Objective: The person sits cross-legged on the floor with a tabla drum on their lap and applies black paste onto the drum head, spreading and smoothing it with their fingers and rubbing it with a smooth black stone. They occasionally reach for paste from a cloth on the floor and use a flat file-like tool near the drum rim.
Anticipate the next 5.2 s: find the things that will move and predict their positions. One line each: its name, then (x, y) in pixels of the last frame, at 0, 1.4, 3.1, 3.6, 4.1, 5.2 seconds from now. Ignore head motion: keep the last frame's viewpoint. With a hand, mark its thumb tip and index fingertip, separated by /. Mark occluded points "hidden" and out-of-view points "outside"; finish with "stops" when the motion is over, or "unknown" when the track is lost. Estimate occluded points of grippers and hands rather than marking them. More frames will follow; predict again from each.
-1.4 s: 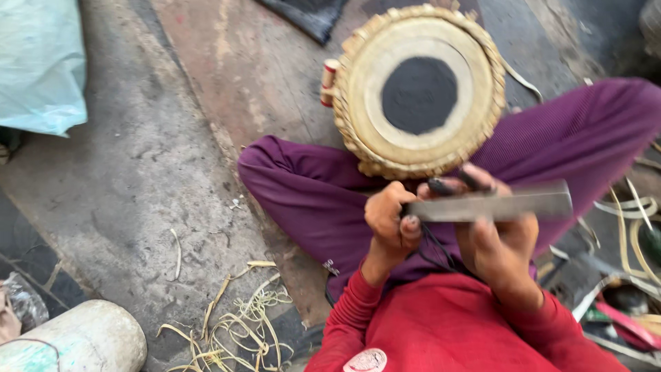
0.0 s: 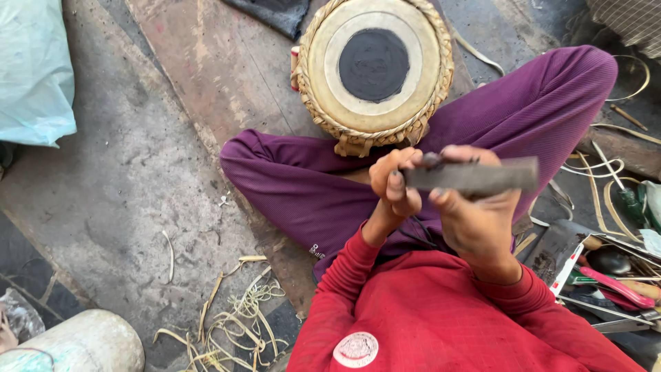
flexible flat metal scraper blade: (467, 177) (479, 159) (246, 29) (274, 37) (277, 40) (397, 69)
left hand: (398, 175)/(412, 170) (407, 175)/(404, 174) (231, 71)/(248, 78) (257, 74)/(272, 85) (261, 76)/(274, 88) (351, 130)/(339, 102)
right hand: (432, 184)/(451, 147) (442, 190)/(532, 163) outside unknown

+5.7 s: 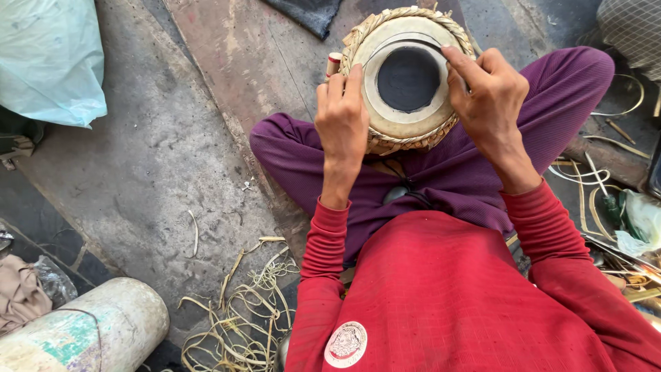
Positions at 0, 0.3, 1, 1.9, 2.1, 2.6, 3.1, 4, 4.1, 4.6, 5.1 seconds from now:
flexible flat metal scraper blade: (403, 41) (402, 60) (377, 59) (397, 64) (405, 64) (409, 103) (400, 102) (401, 130) (408, 130) (449, 76) (404, 90)
left hand: (354, 89)/(357, 64) (357, 121)/(360, 90) (352, 129)/(348, 95) (363, 132)/(364, 94) (358, 127)/(365, 92) (346, 130)/(364, 104) (345, 149)/(360, 116) (348, 171)/(359, 143) (362, 167)/(365, 150) (411, 147)/(408, 139) (419, 138)/(422, 131)
right hand: (456, 68)/(450, 48) (451, 88)/(445, 76) (443, 67)/(420, 64) (464, 76)/(445, 65) (458, 95)/(449, 84) (459, 130)/(453, 117) (450, 126)/(439, 116) (450, 135)/(434, 123) (452, 129)/(448, 116) (447, 140)/(444, 132) (433, 154)/(433, 147)

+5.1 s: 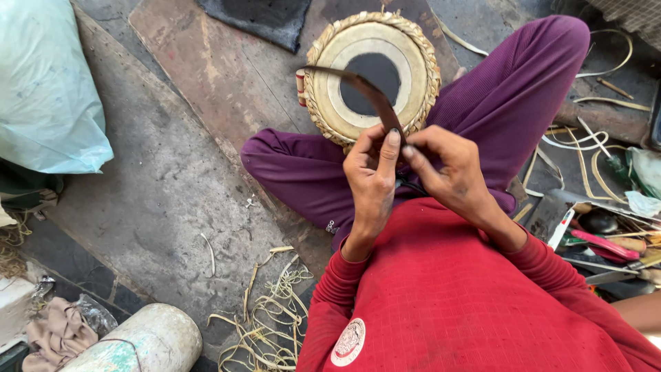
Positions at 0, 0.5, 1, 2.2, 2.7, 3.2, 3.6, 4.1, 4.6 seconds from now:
flexible flat metal scraper blade: (370, 91) (442, 76) (460, 78) (413, 89) (267, 119) (300, 74) (378, 57) (405, 78) (411, 98)
left hand: (392, 135)/(395, 128) (419, 142)/(417, 128) (436, 152)/(439, 139) (414, 157)/(419, 158) (301, 160)/(308, 159) (326, 132)/(331, 134) (386, 139)/(387, 138) (406, 159)/(405, 147) (409, 167)/(408, 165)
right hand: (409, 148)/(409, 141) (435, 123)/(423, 120) (461, 104)/(443, 101) outside unknown

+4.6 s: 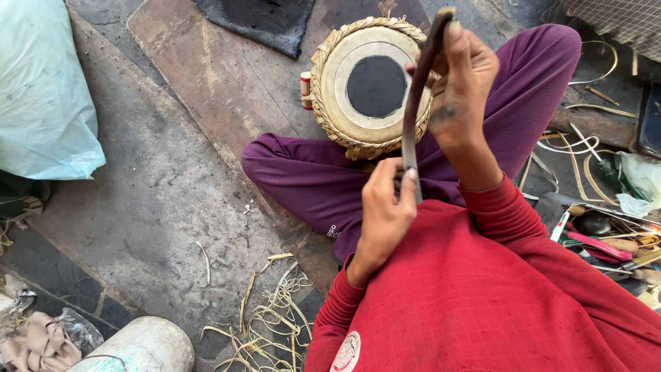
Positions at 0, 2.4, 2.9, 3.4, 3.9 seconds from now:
flexible flat metal scraper blade: (413, 101) (270, 146) (567, 42) hidden hidden
left hand: (411, 169)/(410, 168) (292, 171)/(292, 170) (497, 113)/(495, 93) (310, 97)/(306, 89) (364, 28)/(364, 28)

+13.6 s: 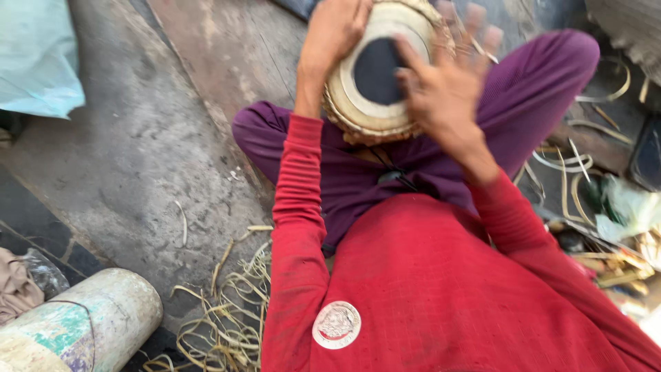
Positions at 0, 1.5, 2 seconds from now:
tabla drum: (384, 70) (337, 79) (360, 73)
left hand: outside/(366, 2) (353, 80)/(338, 53) (420, 132)/(429, 87)
right hand: (407, 84)/(401, 55) (418, 44)/(416, 42) (461, 40)/(450, 61)

